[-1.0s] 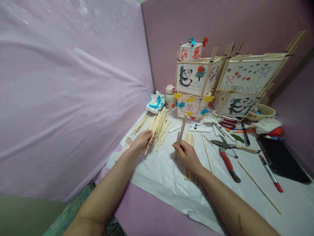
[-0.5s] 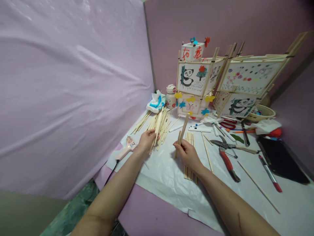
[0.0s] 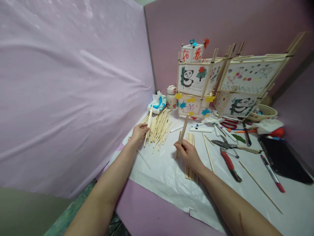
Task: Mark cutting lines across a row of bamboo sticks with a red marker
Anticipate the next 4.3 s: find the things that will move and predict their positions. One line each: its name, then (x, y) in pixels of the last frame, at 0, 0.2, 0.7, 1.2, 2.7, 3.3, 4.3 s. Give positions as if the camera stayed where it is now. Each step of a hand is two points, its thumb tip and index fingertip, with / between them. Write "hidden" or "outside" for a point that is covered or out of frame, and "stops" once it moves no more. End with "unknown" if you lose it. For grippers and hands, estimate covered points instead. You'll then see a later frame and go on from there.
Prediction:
few thin bamboo sticks: (148, 127) (149, 126) (145, 129) (143, 123) hidden hidden hidden
bamboo stick: hidden hidden hidden hidden (158, 133) (163, 135) (166, 136)
left hand: (150, 129)/(148, 126) (151, 128)/(149, 126) (149, 127)/(147, 125) (145, 127)/(146, 124) (159, 130)/(158, 130) (165, 133)/(165, 132) (159, 126)/(161, 124)

